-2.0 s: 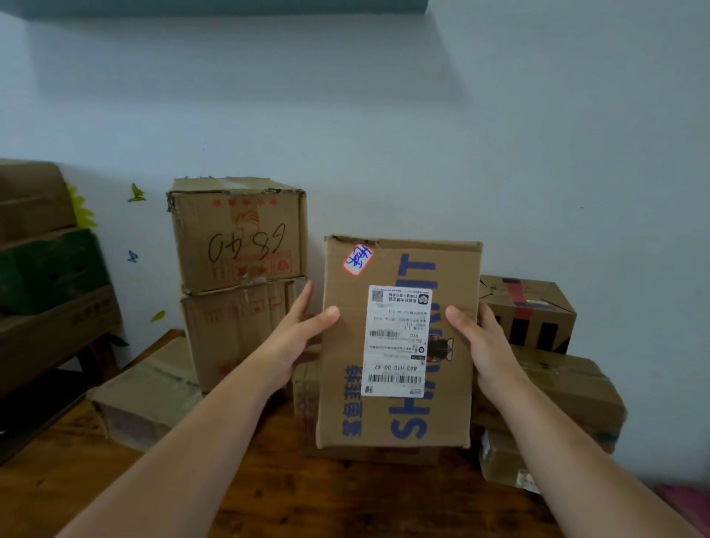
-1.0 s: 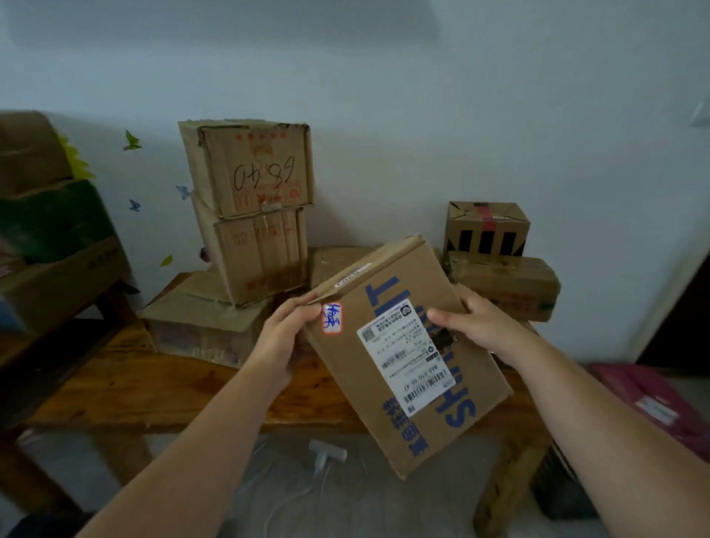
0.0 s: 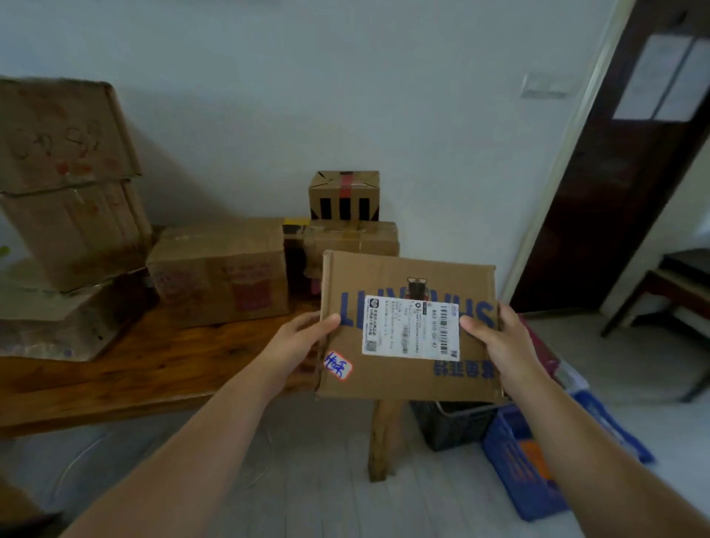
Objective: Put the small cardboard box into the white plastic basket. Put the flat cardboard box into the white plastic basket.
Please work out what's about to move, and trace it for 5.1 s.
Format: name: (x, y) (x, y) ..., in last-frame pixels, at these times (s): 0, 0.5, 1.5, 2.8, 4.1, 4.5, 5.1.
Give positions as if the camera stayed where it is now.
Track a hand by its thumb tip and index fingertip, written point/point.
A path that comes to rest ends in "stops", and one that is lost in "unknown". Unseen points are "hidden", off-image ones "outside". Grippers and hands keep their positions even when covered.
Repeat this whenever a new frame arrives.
cardboard box with blue lettering: (410, 327) (550, 343) (602, 261) (523, 325) (505, 307) stops
left hand: (339, 313)/(333, 316) (490, 323)/(483, 330) (563, 253)/(562, 259) (499, 320)/(501, 325) (493, 286)/(493, 295) (516, 268)/(525, 269) (538, 237)/(521, 236)
right hand: (457, 317)/(470, 304) (599, 339)/(608, 328) (636, 261)/(641, 257) (551, 321)/(549, 317) (538, 292)/(536, 286) (551, 272)/(546, 270) (561, 242)/(557, 237)

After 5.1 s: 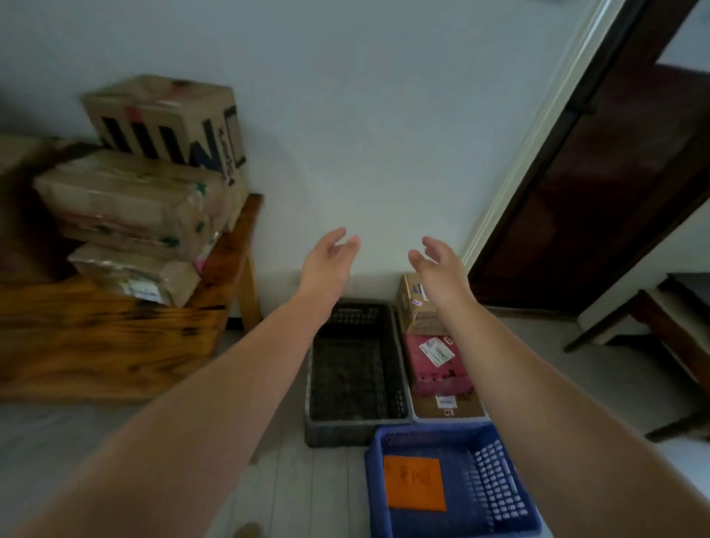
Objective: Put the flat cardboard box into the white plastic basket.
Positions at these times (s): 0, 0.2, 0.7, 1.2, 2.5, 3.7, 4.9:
left hand: (357, 236)/(348, 228) (231, 206)/(222, 192) outside outside outside outside outside
right hand: (410, 248)/(422, 236) (310, 211)/(327, 192) outside outside outside outside outside

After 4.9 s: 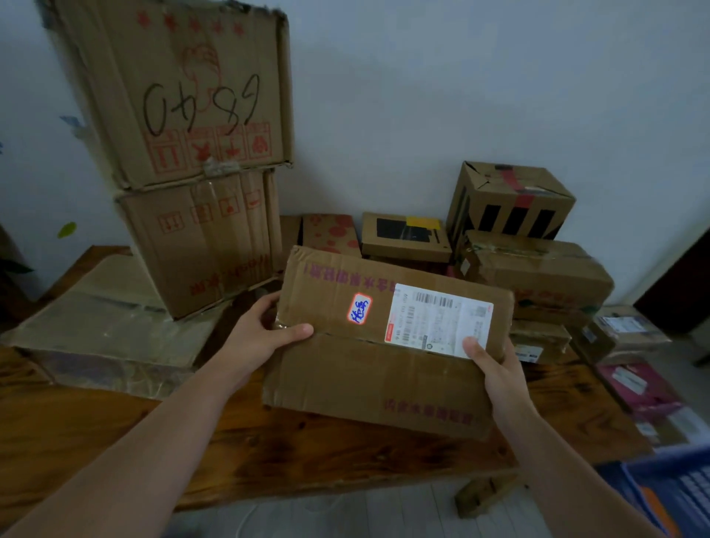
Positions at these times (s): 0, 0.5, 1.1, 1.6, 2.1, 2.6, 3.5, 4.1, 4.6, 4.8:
wide cardboard box with purple print: (388, 342) (430, 371) outside outside outside outside outside (681, 367) (681, 363) (696, 369)
left hand: (314, 326)/(288, 290) (338, 338)/(315, 286) outside/(626, 479) outside outside outside outside/(674, 357) (654, 358)/(630, 356) (657, 356)/(628, 357) (677, 342)/(637, 342)
right hand: (460, 340)/(480, 324) (531, 378)/(545, 348) outside outside outside outside outside (704, 353)/(705, 354) (705, 351)/outside outside

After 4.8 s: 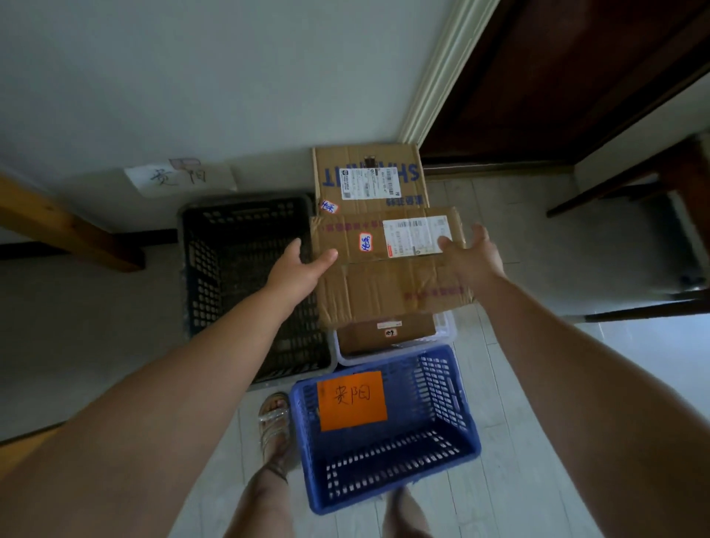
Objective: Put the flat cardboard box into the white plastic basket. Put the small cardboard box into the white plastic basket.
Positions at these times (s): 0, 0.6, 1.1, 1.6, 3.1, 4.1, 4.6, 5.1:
left hand: (336, 247)/(296, 236) (107, 293)/(80, 213) unknown
right hand: (442, 234)/(473, 219) (337, 284)/(392, 235) unknown

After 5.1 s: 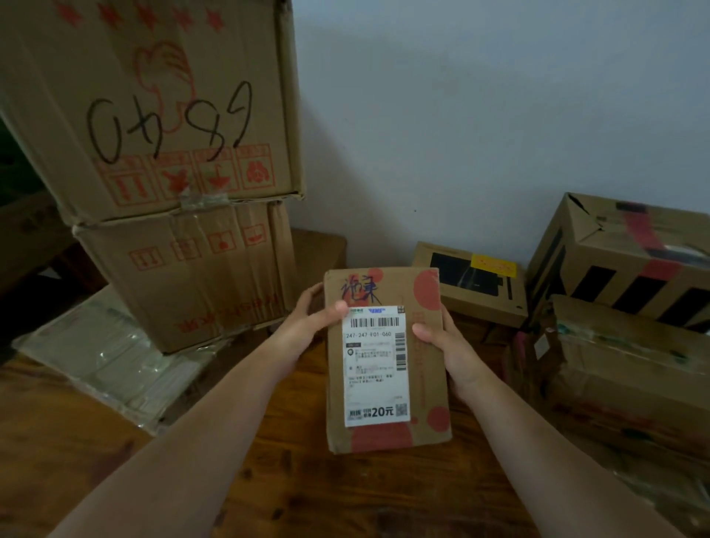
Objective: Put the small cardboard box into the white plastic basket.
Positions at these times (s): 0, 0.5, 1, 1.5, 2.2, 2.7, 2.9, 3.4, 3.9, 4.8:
small cardboard box with red dots: (386, 358) (394, 370) (451, 449) outside hidden outside outside outside outside outside
left hand: (357, 309)/(330, 288) (371, 353)/(342, 293) (436, 477)/(387, 371) outside unknown
right hand: (404, 333)/(411, 294) (424, 360)/(426, 313) (499, 464)/(493, 395) outside unknown

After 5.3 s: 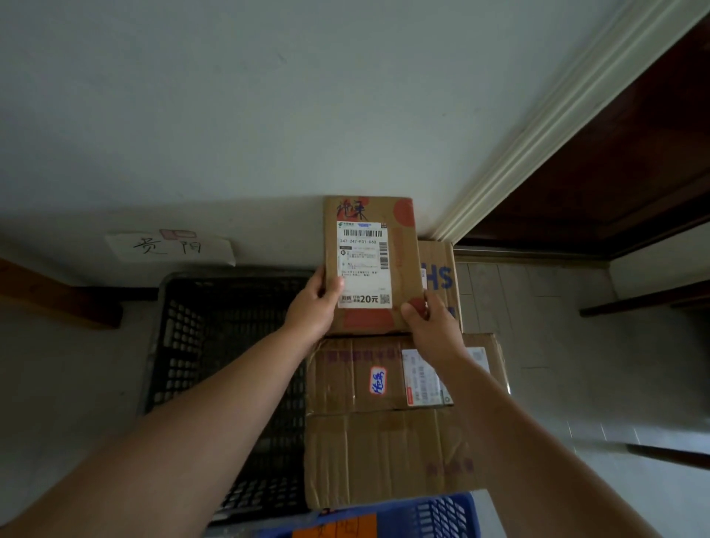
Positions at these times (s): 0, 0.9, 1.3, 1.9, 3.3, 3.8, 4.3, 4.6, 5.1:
left hand: (343, 271)/(332, 261) (349, 296)/(320, 284) outside/(155, 411) unknown
right hand: (405, 301)/(410, 293) (432, 316)/(443, 307) outside/(439, 447) unknown

